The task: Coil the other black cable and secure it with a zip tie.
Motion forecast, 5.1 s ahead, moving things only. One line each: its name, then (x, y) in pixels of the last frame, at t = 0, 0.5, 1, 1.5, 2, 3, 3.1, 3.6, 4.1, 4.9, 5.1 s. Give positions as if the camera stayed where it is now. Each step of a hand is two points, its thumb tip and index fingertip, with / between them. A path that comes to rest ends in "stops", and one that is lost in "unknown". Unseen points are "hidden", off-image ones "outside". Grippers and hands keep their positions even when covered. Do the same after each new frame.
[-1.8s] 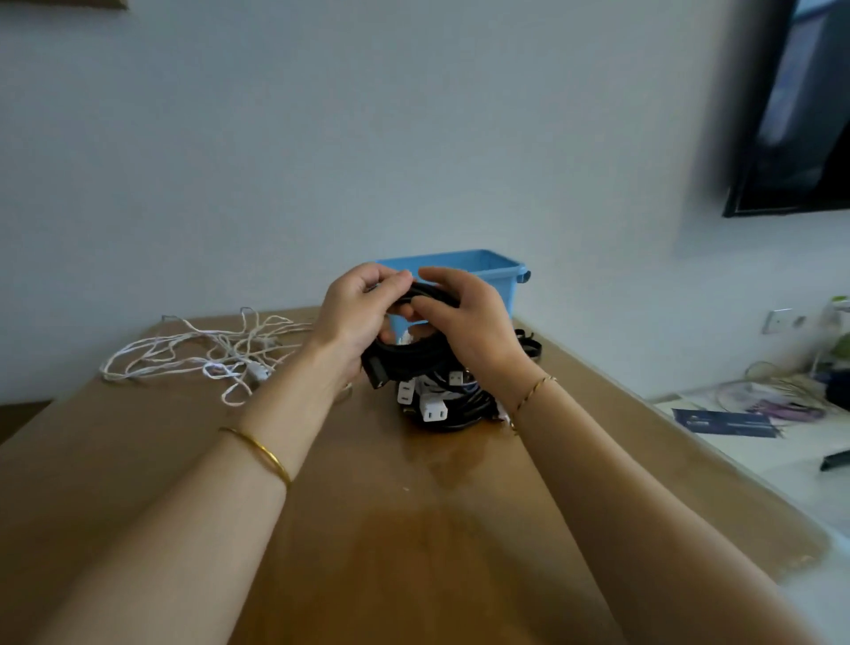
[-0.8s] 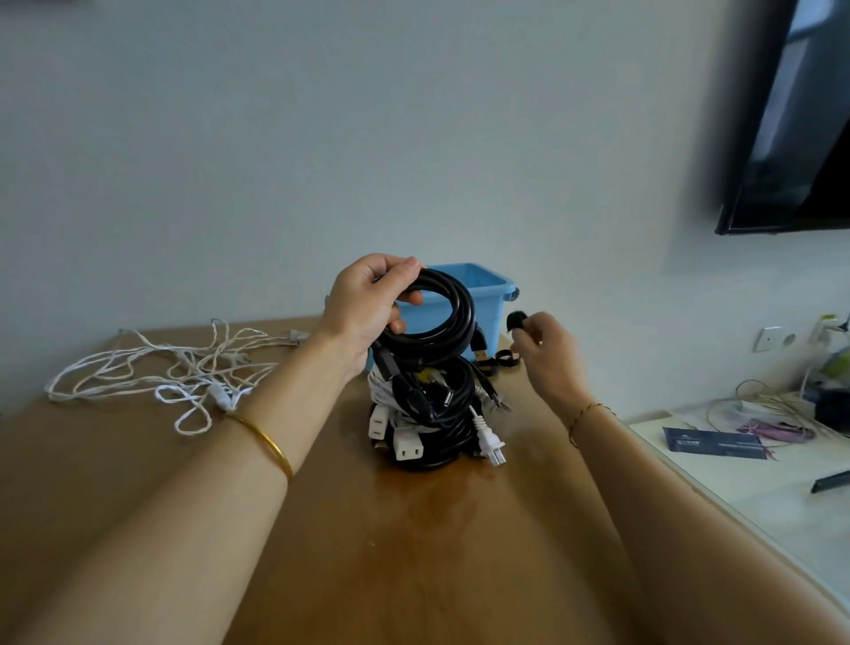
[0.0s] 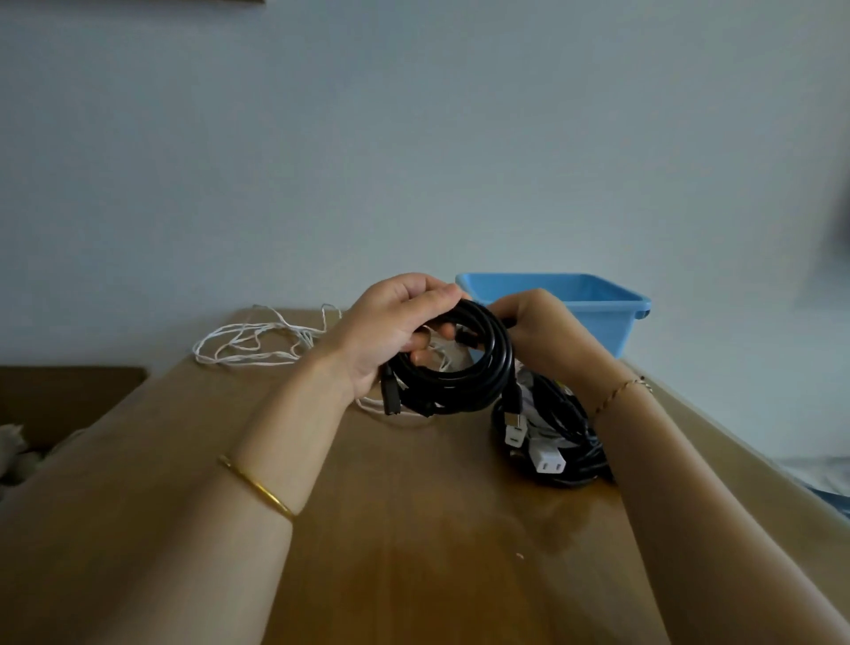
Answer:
coiled black USB cable: (452, 359) (441, 361) (439, 359) (438, 361) (442, 361) (438, 370) (435, 367) (429, 371) (411, 365) (420, 364) (420, 359)
black strap tie: (473, 335) (461, 345) (486, 306) (500, 296) (475, 295) (488, 291) (479, 288) (453, 289) (406, 316) (424, 329) (425, 324)
left hand: (458, 292)/(464, 308) (449, 293)/(454, 308) (443, 294)/(450, 306) (444, 299)/(450, 310) (441, 295)/(462, 300) (460, 309)/(458, 312) (452, 306)/(453, 311) (438, 301)/(426, 316) (416, 289)/(402, 302) (425, 290)/(419, 300) (425, 288)/(421, 298)
right hand: (474, 339)/(477, 350) (482, 343)/(459, 343) (480, 284)/(457, 308) (490, 294)/(470, 318) (466, 299)/(447, 313) (502, 269)/(484, 298) (492, 264)/(479, 294) (456, 263)/(460, 295) (415, 306)/(412, 308) (430, 306)/(438, 278) (429, 308)/(435, 293)

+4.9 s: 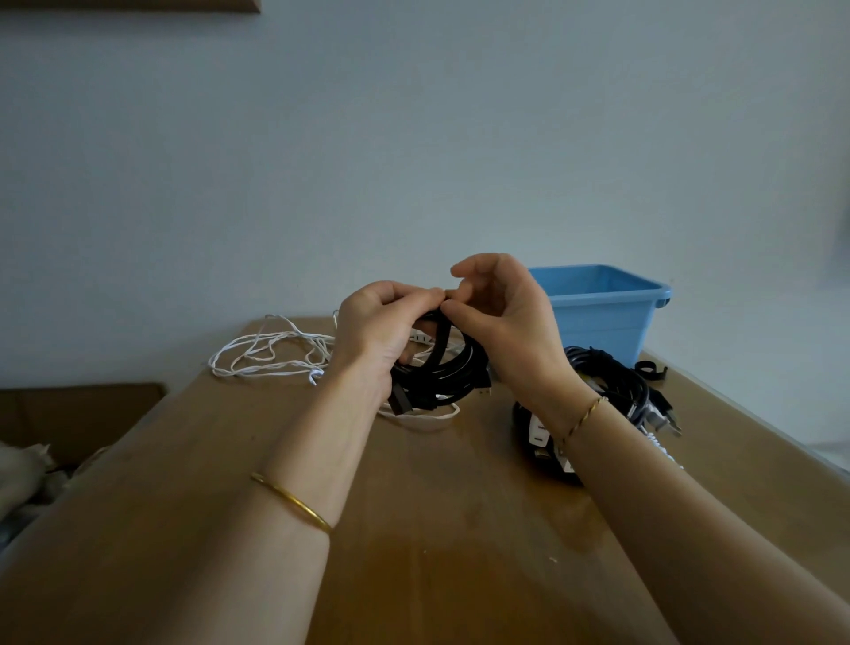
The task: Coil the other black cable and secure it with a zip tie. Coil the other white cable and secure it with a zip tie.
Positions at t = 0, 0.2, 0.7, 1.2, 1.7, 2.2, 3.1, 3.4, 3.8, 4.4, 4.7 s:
coiled black USB cable: (438, 366) (438, 360) (442, 357) (447, 353) (456, 350) (443, 353) (449, 354) (447, 359) (480, 357) (585, 353) (591, 352)
black strap tie: (441, 330) (442, 325) (443, 320) (471, 286) (468, 294) (451, 297) (451, 303) (449, 304) (469, 302) (595, 329) (595, 330)
long white extension cable: (282, 352) (282, 352) (282, 352) (282, 352) (282, 352) (282, 352) (282, 352) (282, 352) (282, 352) (282, 352) (357, 359)
left hand: (439, 290)/(434, 300) (439, 287)/(436, 298) (446, 282)/(441, 291) (460, 278)/(458, 287) (458, 287)/(452, 299) (441, 276)/(435, 292) (444, 283)/(433, 297) (441, 285)/(430, 301) (458, 286)/(452, 308) (414, 382)/(424, 394) (386, 402)/(396, 402)
right hand: (446, 305)/(453, 277) (444, 308)/(450, 292) (453, 314)/(458, 290) (465, 305)/(481, 257) (476, 275)/(473, 279) (458, 286)/(459, 290) (455, 283)/(441, 317) (447, 299)/(444, 328) (466, 296)/(465, 320) (597, 331)/(614, 349) (602, 301)/(599, 310)

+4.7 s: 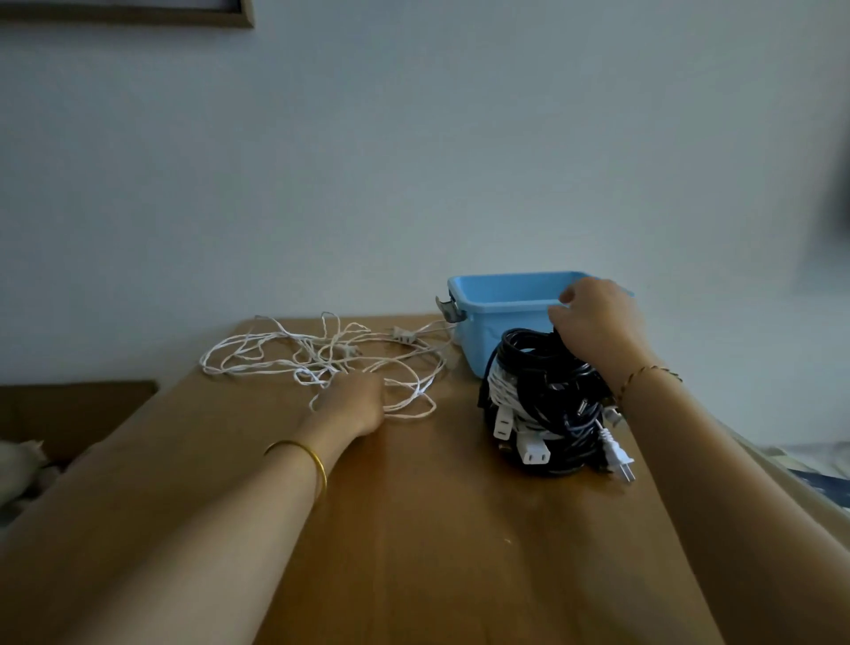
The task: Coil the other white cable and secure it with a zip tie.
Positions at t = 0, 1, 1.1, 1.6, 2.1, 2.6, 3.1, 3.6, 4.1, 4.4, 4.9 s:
long white extension cable: (329, 356) (266, 393) (266, 386) (266, 400) (256, 413) (272, 465) (251, 417) (256, 365) (264, 376) (273, 377) (263, 359)
left hand: (365, 399)/(376, 399) (211, 327)/(228, 340) (141, 300)/(163, 310) (259, 386)/(260, 401) (265, 259)/(287, 280) (287, 451)/(354, 424) (352, 298)/(380, 320) (265, 275)/(276, 254) (350, 320)/(369, 312) (363, 289)/(408, 309) (251, 248)/(266, 242)
right hand: (563, 306)/(561, 314) (387, 392)/(385, 390) (431, 357)/(418, 369) (426, 276)/(398, 260) (399, 209)/(387, 169) (425, 286)/(394, 288) (398, 273)/(385, 261) (332, 382)/(314, 390) (353, 311)/(364, 326) (404, 271)/(399, 281) (316, 400)/(299, 401)

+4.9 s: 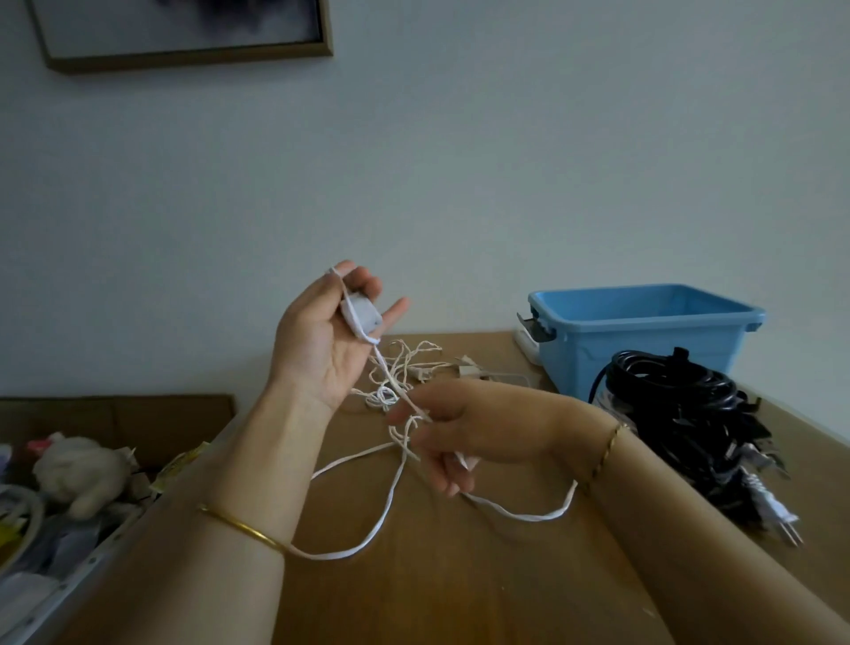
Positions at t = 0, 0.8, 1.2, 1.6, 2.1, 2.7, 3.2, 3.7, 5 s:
long white extension cable: (392, 392) (455, 407) (394, 381) (411, 419) (459, 429) (399, 430) (442, 435) (474, 432) (470, 430)
left hand: (347, 267)/(363, 260) (456, 313)/(510, 321) (343, 245)/(375, 232) (359, 275)/(388, 267) (477, 328)/(522, 358) (339, 242)/(371, 233) (376, 284)/(402, 309) (445, 298)/(494, 344) (443, 315)/(437, 338)
right hand: (416, 430)/(395, 429) (493, 304)/(481, 307) (414, 383)/(409, 406) (429, 388)/(421, 392) (500, 300)/(489, 300) (417, 407)/(421, 425) (439, 367)/(431, 375) (500, 322)/(499, 323) (456, 338)/(444, 336)

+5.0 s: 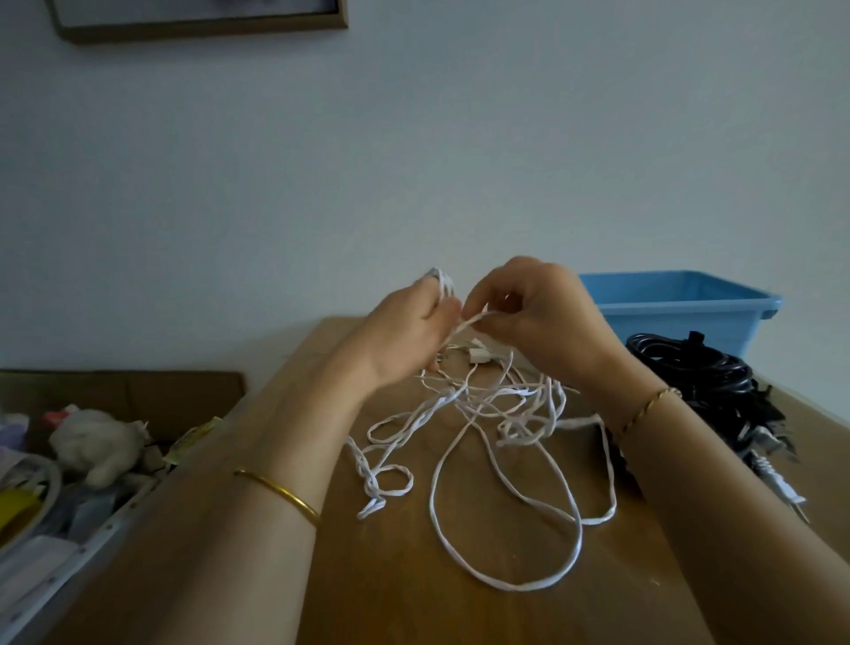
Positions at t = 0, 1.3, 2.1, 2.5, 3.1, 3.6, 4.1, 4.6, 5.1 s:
long white extension cable: (485, 406) (480, 354) (463, 362) (456, 414) (506, 429) (463, 440) (498, 425) (504, 426) (503, 414)
left hand: (461, 292)/(454, 315) (359, 78)/(376, 71) outside outside (547, 187)/(568, 200) (418, 264)/(424, 266) (479, 312)/(477, 324) (500, 334)/(472, 339) (432, 296)/(416, 313)
right hand: (473, 315)/(462, 313) (506, 243)/(505, 248) (532, 372)/(532, 386) (532, 213)/(515, 214) (565, 259)/(535, 267) (478, 407)/(473, 416) (533, 329)/(517, 336) (520, 335)/(514, 329) (504, 329)/(509, 316)

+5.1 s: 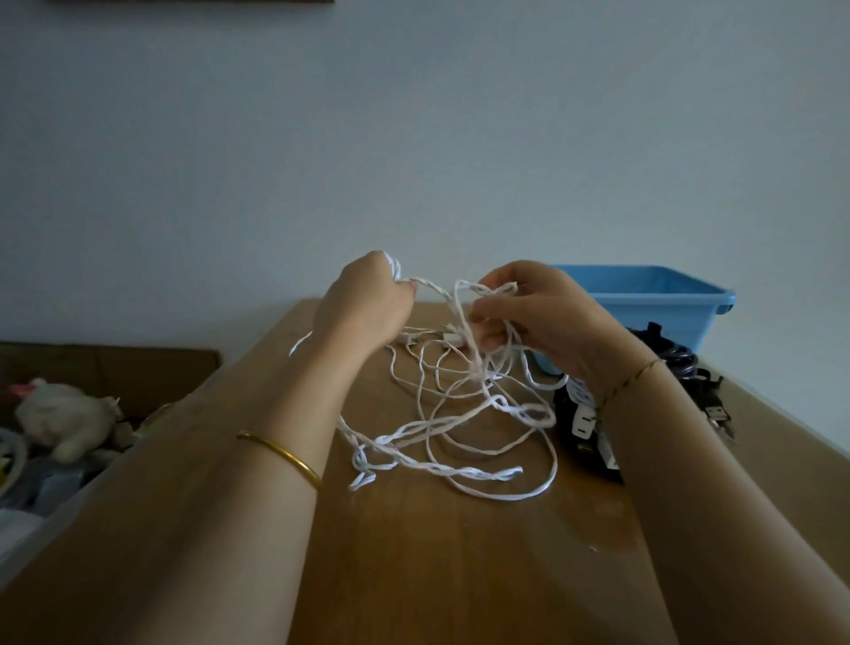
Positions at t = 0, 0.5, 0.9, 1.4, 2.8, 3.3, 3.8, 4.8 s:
long white extension cable: (465, 392) (423, 377) (383, 358) (404, 227) (403, 399) (445, 395) (443, 401) (466, 408)
left hand: (403, 277)/(385, 292) (342, 276)/(359, 287) (290, 258)/(303, 266) (317, 131)/(330, 129) (401, 166)/(403, 196) (324, 168)/(342, 181) (298, 128)/(327, 110) (467, 104)/(526, 158)
right hand: (469, 310)/(476, 299) (455, 331)/(477, 371) (392, 364)/(392, 381) (463, 32)/(445, 47) (409, 199)/(383, 205) (490, 222)/(479, 243) (494, 358)/(504, 382) (545, 230)/(531, 235)

